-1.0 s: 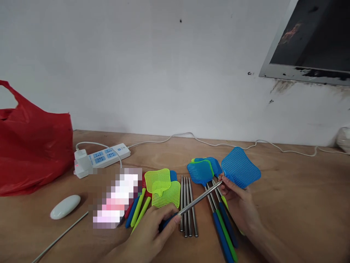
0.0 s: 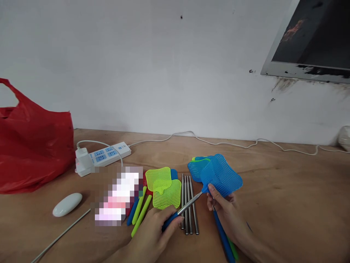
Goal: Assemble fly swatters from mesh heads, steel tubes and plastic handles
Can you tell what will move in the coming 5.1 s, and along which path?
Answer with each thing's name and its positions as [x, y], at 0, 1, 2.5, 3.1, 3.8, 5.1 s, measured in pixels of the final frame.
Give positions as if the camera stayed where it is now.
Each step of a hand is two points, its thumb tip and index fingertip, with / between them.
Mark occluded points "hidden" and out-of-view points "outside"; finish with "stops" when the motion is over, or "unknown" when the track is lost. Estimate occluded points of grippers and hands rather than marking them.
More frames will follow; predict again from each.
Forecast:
blue fly swatter: [201, 194] [201, 192] [208, 194] [209, 198] stops
steel tube: [194, 205] [194, 205] [194, 205] [194, 205] [199, 200] [203, 193]
lime green plastic handle: [142, 216] [142, 216] [142, 216] [142, 216] [142, 216] [146, 191]
left hand: [182, 216]/[174, 231] [185, 217]/[174, 234] [180, 217]/[175, 234] [177, 214]/[177, 227] [177, 217]/[172, 232] [150, 208]/[156, 195]
right hand: [209, 186]/[213, 192] [209, 187]/[209, 203] [206, 189]/[202, 182] [195, 205]/[193, 204] [201, 203]/[196, 199] [202, 193]/[199, 191]

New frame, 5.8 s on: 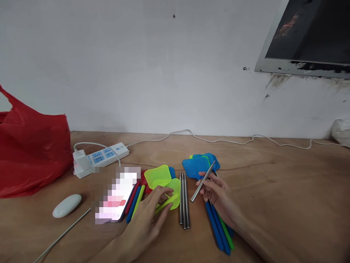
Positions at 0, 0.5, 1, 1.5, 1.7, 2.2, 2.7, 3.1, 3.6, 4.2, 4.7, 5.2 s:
steel tube: [203, 181] [202, 183] [199, 186] [195, 195] [198, 190] [210, 188] [210, 189] [211, 188] [204, 207] [202, 207] [202, 212] [202, 217]
lime green plastic handle: [165, 204] [166, 207] [166, 209] [167, 214] [175, 216] [214, 227] [217, 227] [228, 228] [240, 237] [240, 234] [243, 237] [240, 239]
lime green mesh head: [167, 194] [167, 194] [167, 194] [167, 194] [167, 194] [170, 205] [173, 216] [168, 217] [161, 189] [160, 187] [160, 189] [163, 193]
left hand: [167, 204]/[174, 197] [169, 207]/[176, 200] [170, 208]/[169, 206] [172, 213]/[168, 219] [170, 207]/[171, 208] [164, 213]/[176, 211] [175, 230]/[181, 195] [168, 204]/[171, 192] [153, 182]/[150, 186] [153, 180]/[149, 185] [152, 181]/[147, 184] [154, 183]/[149, 187]
right hand: [203, 177]/[200, 174] [208, 174]/[199, 182] [202, 183]/[198, 184] [192, 196]/[189, 197] [198, 187]/[194, 192] [206, 174]/[207, 187] [204, 175]/[206, 188] [204, 174]/[207, 190] [195, 195]/[192, 213] [193, 200]/[187, 217] [192, 206]/[186, 225] [190, 211]/[184, 225]

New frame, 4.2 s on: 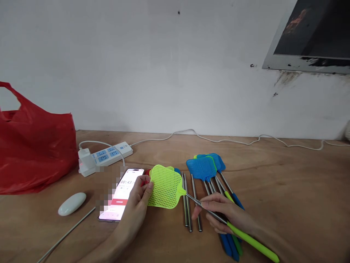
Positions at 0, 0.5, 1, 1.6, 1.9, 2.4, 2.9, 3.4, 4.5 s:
steel tube: [209, 210] [209, 215] [209, 221] [212, 208] [209, 201] [197, 192] [191, 200] [189, 207] [196, 197]
lime green plastic handle: [253, 242] [256, 244] [251, 247] [252, 242] [212, 240] [173, 213] [167, 219] [166, 223] [169, 216]
lime green mesh head: [164, 187] [165, 190] [168, 194] [174, 177] [205, 161] [228, 167] [223, 174] [224, 180] [241, 166]
left hand: [157, 180]/[153, 185] [157, 181]/[151, 184] [159, 184]/[154, 187] [163, 189]/[159, 174] [165, 190]/[165, 202] [180, 214]/[173, 224] [182, 212]/[176, 222] [183, 216]/[174, 230] [181, 213]/[170, 228]
right hand: [199, 202]/[193, 220] [198, 209]/[192, 228] [196, 214]/[190, 228] [199, 195]/[192, 200] [205, 182]/[203, 186] [211, 177]/[204, 181] [205, 186]/[199, 187] [200, 193]/[197, 196] [232, 170]/[229, 173]

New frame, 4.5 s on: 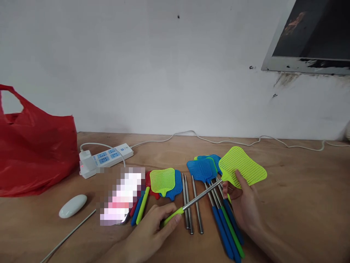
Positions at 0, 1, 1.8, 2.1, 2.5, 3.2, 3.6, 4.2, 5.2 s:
steel tube: [197, 199] [191, 197] [206, 192] [206, 191] [204, 193] stops
steel tube: [197, 205] [197, 205] [197, 205] [197, 205] [197, 205] [196, 205] [198, 199] [198, 197] [212, 188]
lime green plastic handle: [171, 218] [168, 214] [214, 229] [216, 228] [216, 230] stops
lime green mesh head: [242, 167] [228, 172] [200, 160] [197, 159] [194, 165] stops
left hand: [182, 214]/[171, 230] [181, 211]/[173, 224] [183, 216]/[179, 229] [183, 217]/[180, 231] [183, 218]/[180, 231] [182, 221]/[179, 233] [180, 220]/[180, 230] [176, 213]/[177, 221] [159, 196]/[162, 184]
right hand: [233, 171]/[230, 174] [209, 186]/[206, 199] [203, 191]/[205, 173] [207, 193]/[201, 182] [208, 196]/[201, 188] [199, 209]/[194, 206] [203, 213]/[194, 197] [204, 209]/[194, 199] [215, 176]/[207, 186]

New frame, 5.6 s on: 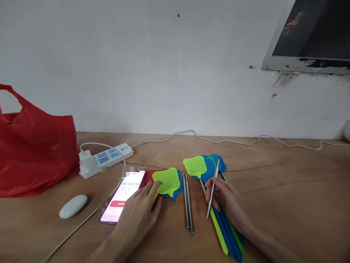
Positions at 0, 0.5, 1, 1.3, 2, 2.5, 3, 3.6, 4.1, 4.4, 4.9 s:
steel tube: [213, 188] [214, 187] [206, 189] [205, 190] [195, 191] [193, 193] [196, 196] [219, 198] [217, 200] [218, 200] [220, 203]
lime green plastic handle: hidden [165, 207] [169, 209] [169, 210] [169, 209] [168, 211] [175, 216] [229, 239] [230, 243] [231, 244] [252, 250]
lime green mesh head: [166, 180] [166, 180] [166, 180] [166, 180] [166, 180] [166, 180] [166, 180] [169, 184] [171, 201] [172, 200] [171, 190]
left hand: [156, 195]/[161, 184] [172, 206]/[176, 202] [177, 206]/[180, 204] [177, 207]/[180, 206] [180, 204]/[180, 205] [180, 205]/[180, 206] [185, 212]/[186, 209] [169, 201]/[172, 187] [165, 223]/[175, 185] [166, 218]/[173, 185] [172, 207]/[169, 178]
right hand: [213, 177]/[206, 187] [214, 176]/[213, 183] [215, 178]/[208, 186] [212, 180]/[206, 187] [213, 177]/[210, 179] [209, 183]/[209, 183] [206, 185]/[200, 185] [215, 175]/[212, 185] [212, 176]/[209, 187] [212, 176]/[208, 187] [208, 181]/[205, 192]

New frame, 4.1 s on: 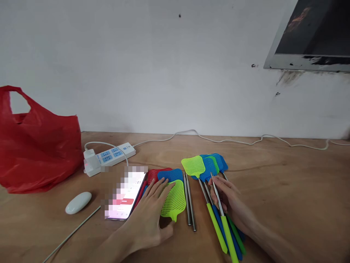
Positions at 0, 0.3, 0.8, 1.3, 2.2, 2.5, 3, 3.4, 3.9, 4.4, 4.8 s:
steel tube: [218, 199] [218, 199] [220, 202] [212, 221] [215, 212] [214, 214] [216, 219] [217, 220] [218, 218] [215, 194] [207, 188]
lime green plastic handle: [230, 240] [231, 241] [251, 247] [256, 256] [253, 243] [248, 241] [253, 248] [254, 249] [252, 247] [213, 233] [186, 214]
lime green mesh head: [172, 199] [173, 198] [172, 187] [172, 186] [176, 179] [175, 182] [178, 186] [179, 187] [180, 186] [216, 155] [230, 160]
left hand: [167, 220]/[176, 184] [167, 216]/[175, 184] [173, 205]/[170, 176] [177, 202]/[171, 177] [171, 180]/[168, 166] [168, 179]/[170, 169] [174, 181]/[175, 173] [174, 184]/[175, 174] [175, 183]/[175, 171] [178, 186]/[179, 198] [194, 212]/[186, 229]
right hand: [212, 175]/[209, 186] [212, 175]/[209, 186] [209, 180]/[206, 191] [197, 208]/[192, 218] [198, 198]/[195, 211] [198, 199]/[196, 214] [197, 200]/[196, 215] [198, 201]/[198, 217] [199, 199]/[199, 215] [216, 174]/[210, 181] [219, 171]/[211, 175]

